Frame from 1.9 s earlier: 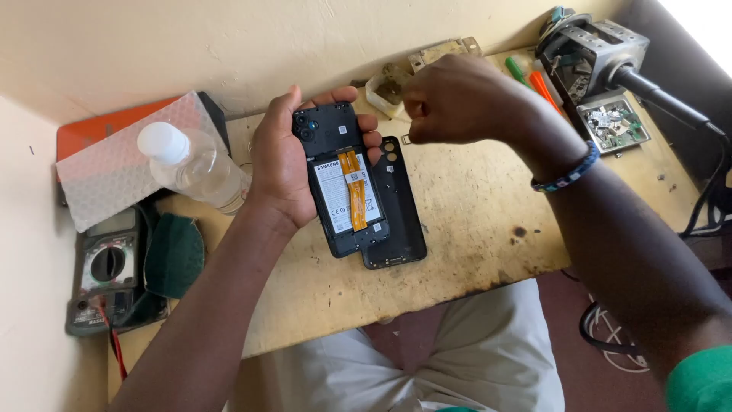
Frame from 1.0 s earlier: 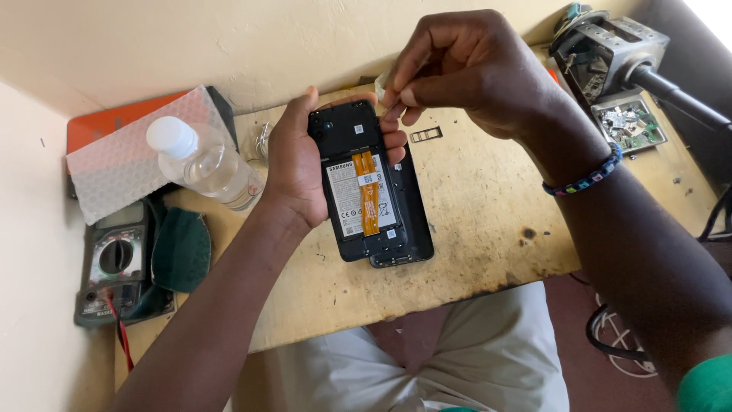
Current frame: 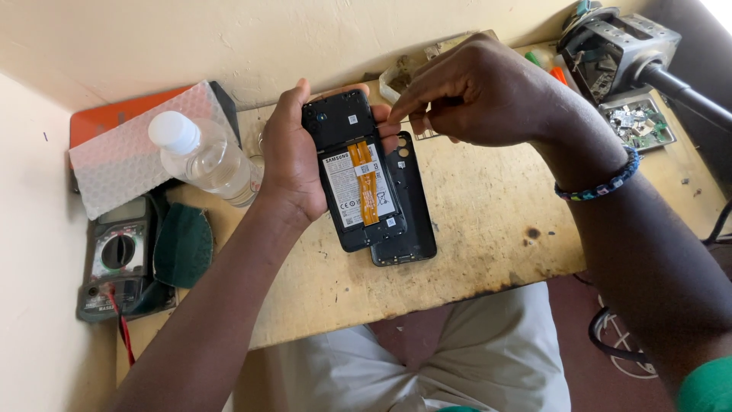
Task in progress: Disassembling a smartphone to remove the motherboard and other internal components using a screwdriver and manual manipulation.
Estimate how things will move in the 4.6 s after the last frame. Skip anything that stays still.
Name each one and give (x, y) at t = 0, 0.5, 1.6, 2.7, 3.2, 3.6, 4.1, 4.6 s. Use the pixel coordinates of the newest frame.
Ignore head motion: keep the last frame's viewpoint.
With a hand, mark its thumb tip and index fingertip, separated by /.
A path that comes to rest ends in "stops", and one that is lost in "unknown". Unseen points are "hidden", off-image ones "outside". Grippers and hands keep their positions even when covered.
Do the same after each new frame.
opened Samsung smartphone: (353, 169) (355, 171) (355, 169) (358, 172) (358, 174) (359, 175) (348, 162) (342, 157)
small black motherboard cover plate: (339, 119) (339, 121) (338, 118) (344, 120) (336, 115) (357, 235) (367, 310) (367, 310)
left hand: (307, 82)/(364, 92) (307, 83)/(366, 93) (304, 81)/(367, 89) (309, 78)/(373, 87) (312, 73)/(375, 85) (312, 73)/(378, 89) (287, 72)/(352, 78) (279, 73)/(342, 74)
right hand: (421, 119)/(391, 119) (418, 121)/(391, 119) (438, 123)/(390, 121) (419, 126)/(391, 123) (423, 123)/(399, 124) (429, 109)/(412, 103) (411, 132)/(399, 134) (380, 248)/(374, 265)

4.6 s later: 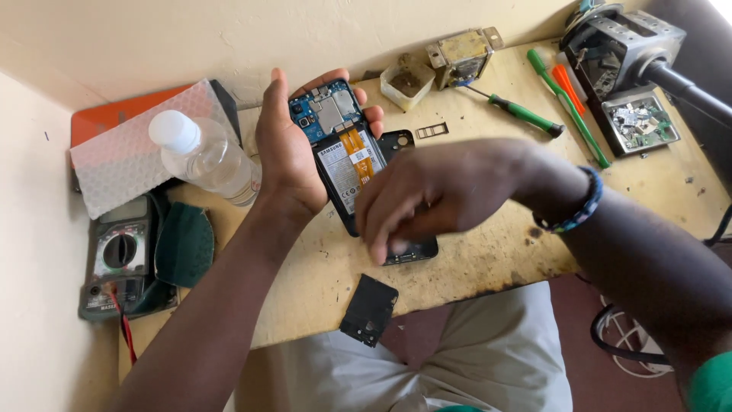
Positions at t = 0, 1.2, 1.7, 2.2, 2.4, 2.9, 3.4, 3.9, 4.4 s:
small black motherboard cover plate: (369, 310) (385, 220) (424, 115) (414, 146) (414, 146) (413, 148) (407, 152) (396, 127) (389, 135)
left hand: (280, 72)/(344, 74) (273, 72)/(342, 71) (275, 70)/(339, 72) (277, 70)/(341, 73) (278, 70)/(341, 73) (271, 68)/(333, 74) (265, 66)/(328, 72) (267, 66)/(332, 70) (261, 62)/(326, 65)
right hand: (382, 248)/(376, 266) (396, 202)/(378, 192) (444, 107)/(432, 100) (446, 97)/(429, 107) (472, 57)/(456, 61) (425, 151)/(432, 126) (413, 166)/(420, 131) (407, 111)/(401, 108) (398, 113)/(394, 117)

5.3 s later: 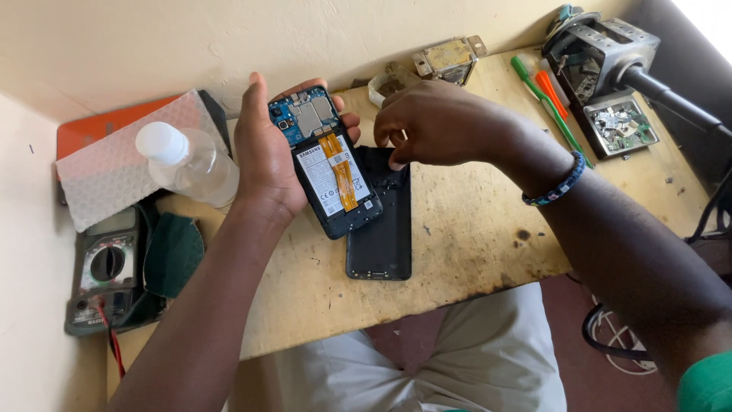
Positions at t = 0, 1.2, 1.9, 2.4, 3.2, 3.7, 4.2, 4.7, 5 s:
opened Samsung smartphone: (325, 161) (324, 159) (341, 170) (354, 152) (345, 145) (324, 137) stops
black phone back cover: (380, 213) (380, 213) (380, 213) (380, 213) (380, 213) (380, 213) (380, 213) (371, 203) (357, 189)
thin metal pry pin: hidden hidden hidden (373, 57) (453, 150) stops
left hand: (258, 76)/(320, 85) (255, 70)/(321, 80) (275, 67)/(360, 97) (371, 130)/(386, 99) (356, 111)/(354, 100) (334, 103)/(348, 94) (331, 94)/(345, 93) (328, 91)/(335, 90) (330, 96)/(336, 91)
right hand: (391, 162)/(388, 148) (380, 120)/(381, 134) (348, 110)/(357, 113) (371, 80)/(377, 88) (460, 119)/(446, 117) (422, 123)/(423, 134) (406, 155)/(408, 149) (385, 176)/(385, 139) (376, 147)/(375, 127)

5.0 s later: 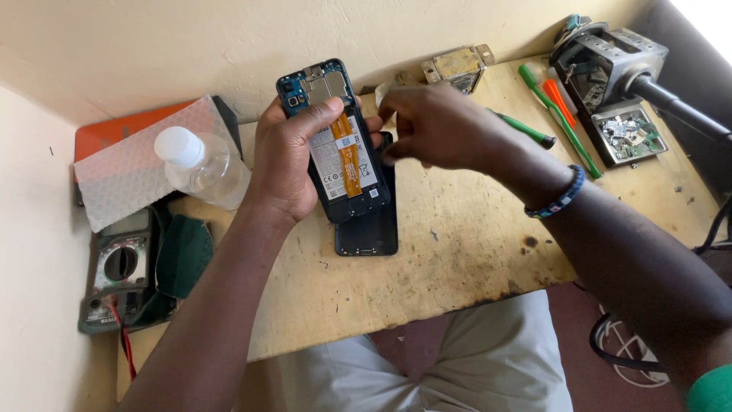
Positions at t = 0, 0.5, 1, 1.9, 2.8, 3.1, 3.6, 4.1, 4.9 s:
opened Samsung smartphone: (334, 141) (350, 145) (350, 145) (351, 145) (356, 152) stops
left hand: (341, 102)/(347, 97) (371, 128)/(357, 99) (371, 128)/(355, 97) (369, 130)/(362, 91) (375, 142)/(373, 92) (374, 143)/(372, 92) (375, 140)/(371, 93) (377, 140)/(376, 90) (351, 129)/(373, 93)
right hand: (385, 152)/(384, 133) (371, 115)/(372, 112) (367, 115)/(373, 114) (385, 98)/(386, 91) (391, 85)/(396, 74) stops

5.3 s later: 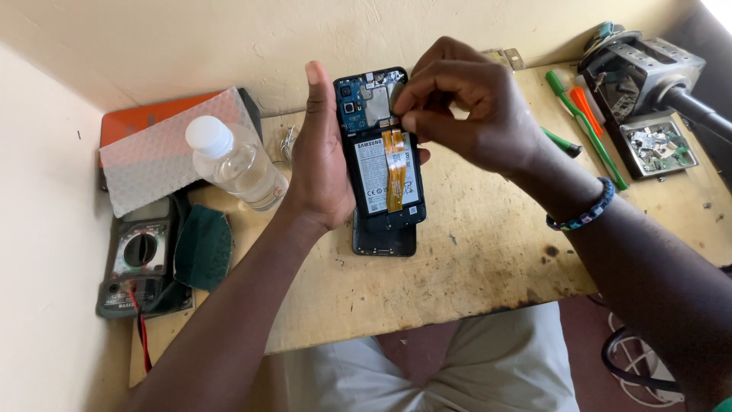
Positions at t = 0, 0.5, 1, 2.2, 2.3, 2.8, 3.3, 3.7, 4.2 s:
left hand: (307, 74)/(408, 86) (324, 79)/(400, 82) (332, 87)/(407, 94) (332, 81)/(401, 86) (332, 83)/(402, 86) (339, 86)/(408, 93) (339, 88)/(401, 88) (339, 87)/(408, 86) (331, 84)/(399, 99)
right hand: (402, 117)/(400, 111) (396, 127)/(404, 120) (406, 132)/(406, 126) (394, 136)/(404, 131) (394, 136)/(404, 129) (395, 134)/(401, 134) (393, 136)/(394, 131) (392, 131)/(394, 130) (404, 112)/(396, 114)

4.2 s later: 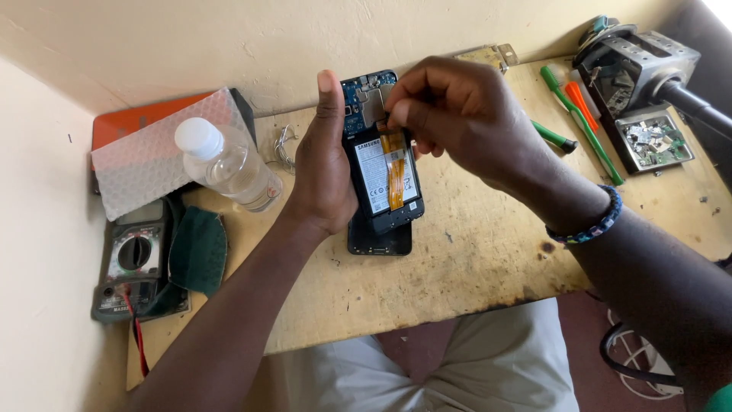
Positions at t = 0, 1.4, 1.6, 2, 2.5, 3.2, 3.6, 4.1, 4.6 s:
left hand: (323, 82)/(393, 96) (322, 79)/(407, 100) (318, 78)/(395, 96) (321, 77)/(407, 106) (321, 77)/(406, 104) (330, 79)/(415, 109) (332, 80)/(416, 117) (321, 76)/(401, 99) (311, 73)/(389, 94)
right hand: (398, 110)/(390, 112) (390, 113)/(378, 125) (383, 118)/(387, 143) (389, 113)/(375, 127) (386, 120)/(381, 134) (390, 116)/(384, 130) (392, 115)/(387, 133) (412, 78)/(403, 91) (408, 89)/(404, 97)

